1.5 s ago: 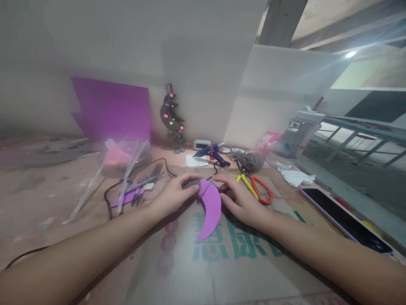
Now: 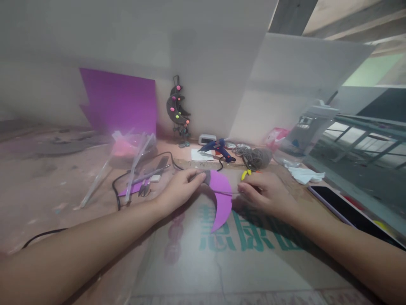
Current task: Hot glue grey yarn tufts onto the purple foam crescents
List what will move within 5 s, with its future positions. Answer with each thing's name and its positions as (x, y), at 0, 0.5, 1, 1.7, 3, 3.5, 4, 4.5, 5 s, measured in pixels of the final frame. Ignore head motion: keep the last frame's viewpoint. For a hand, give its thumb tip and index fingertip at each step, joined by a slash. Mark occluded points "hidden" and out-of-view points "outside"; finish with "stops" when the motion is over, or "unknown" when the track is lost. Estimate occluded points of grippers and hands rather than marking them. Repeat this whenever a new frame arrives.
purple foam crescent: (223, 196) (223, 200) (223, 201) (223, 201) (219, 201) (219, 202) stops
blue hot glue gun: (216, 147) (216, 147) (215, 146) (224, 139) (247, 193) (246, 194) stops
grey yarn strand: (226, 193) (230, 207) (225, 208) (226, 209) (220, 205) (220, 207) stops
right hand: (239, 184)/(248, 198) (243, 169)/(239, 167) (218, 155)/(220, 148) (223, 148)/(223, 147) (237, 202)/(243, 199) (235, 201)/(243, 199) (234, 202)/(244, 201) (233, 203)/(240, 201) (233, 202)/(244, 202)

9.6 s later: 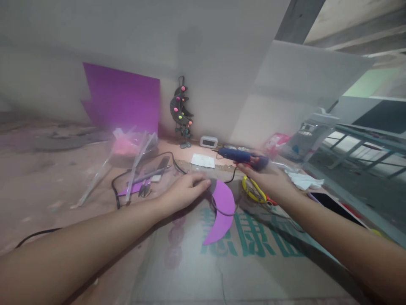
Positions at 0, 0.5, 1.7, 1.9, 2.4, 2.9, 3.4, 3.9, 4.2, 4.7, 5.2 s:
purple foam crescent: (225, 208) (225, 208) (224, 199) (222, 193) (222, 208) (224, 219) (223, 219) (222, 224) (222, 229) (225, 235) (230, 206)
blue hot glue gun: (241, 157) hidden (221, 152) stops
grey yarn strand: (228, 214) (227, 216) (226, 203) (225, 195) (230, 182) (221, 196) (221, 197) (220, 197) (222, 197) (224, 200) (232, 183)
left hand: (211, 181)/(205, 192) (211, 184)/(204, 194) (207, 174)/(200, 187) (204, 169)/(198, 184) (210, 182)/(199, 192) (214, 190)/(202, 200) (214, 190)/(205, 200) (215, 193)/(204, 204) (216, 198)/(206, 207) (218, 203)/(206, 210) (214, 183)/(203, 195)

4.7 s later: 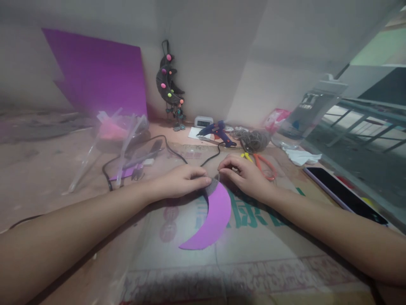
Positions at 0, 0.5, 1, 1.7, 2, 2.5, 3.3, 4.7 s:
purple foam crescent: (218, 210) (224, 183) (232, 181) (231, 186) (230, 186) (230, 187) (228, 191) (230, 181)
grey yarn strand: (218, 178) (226, 161) (219, 160) (218, 166) (217, 167) (215, 168) (214, 168) (210, 167)
left hand: (212, 181)/(200, 189) (207, 162)/(197, 175) (210, 171)/(202, 182) (207, 172)/(218, 155) (207, 169)/(214, 166) (209, 168)/(212, 171) (207, 167)/(210, 168) (210, 170)/(203, 176)
right hand: (221, 169)/(221, 172) (235, 155)/(228, 165) (226, 163)/(229, 174) (221, 172)/(227, 181) (221, 172)/(226, 181) (221, 174)/(223, 181) (219, 179)/(223, 186) (223, 169)/(223, 175)

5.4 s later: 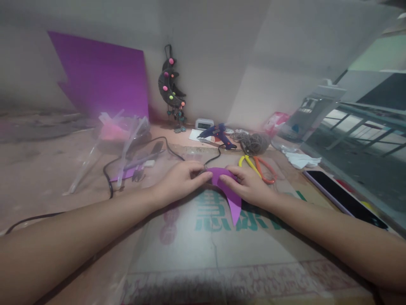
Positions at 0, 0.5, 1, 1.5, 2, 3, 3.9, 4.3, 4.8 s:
purple foam crescent: (227, 186) (227, 186) (228, 180) (226, 176) stops
grey yarn strand: (207, 172) (207, 176) (208, 166) (206, 163) (206, 169) (205, 168) (205, 165) (205, 165) (206, 171)
left hand: (212, 174)/(204, 184) (209, 167)/(200, 183) (211, 171)/(202, 182) (209, 168)/(204, 175) (207, 164)/(202, 175) (205, 165)/(206, 163) (203, 167)/(205, 160) (205, 167)/(206, 165) (208, 166)/(204, 174)
right hand: (221, 177)/(229, 185) (220, 177)/(229, 185) (223, 171)/(231, 180) (223, 172)/(221, 175) (221, 174)/(224, 180) stops

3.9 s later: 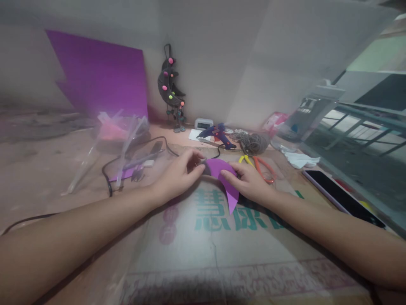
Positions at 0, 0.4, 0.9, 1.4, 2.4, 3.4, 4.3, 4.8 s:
purple foam crescent: (225, 175) (225, 175) (225, 177) (225, 176) (226, 171) (225, 167) (223, 162) (221, 163)
left hand: (203, 166)/(204, 160) (204, 167)/(205, 164) (207, 166)/(204, 174) (209, 167)/(203, 176) (204, 162)/(202, 176) (206, 163)/(206, 168) (202, 159)/(205, 161) (198, 152)/(200, 148)
right hand: (221, 172)/(222, 177) (222, 172)/(223, 178) (221, 173)/(222, 178) (222, 172)/(223, 178) (224, 168)/(223, 174) (225, 166)/(229, 175) (224, 167)/(222, 171) (234, 167)/(235, 167)

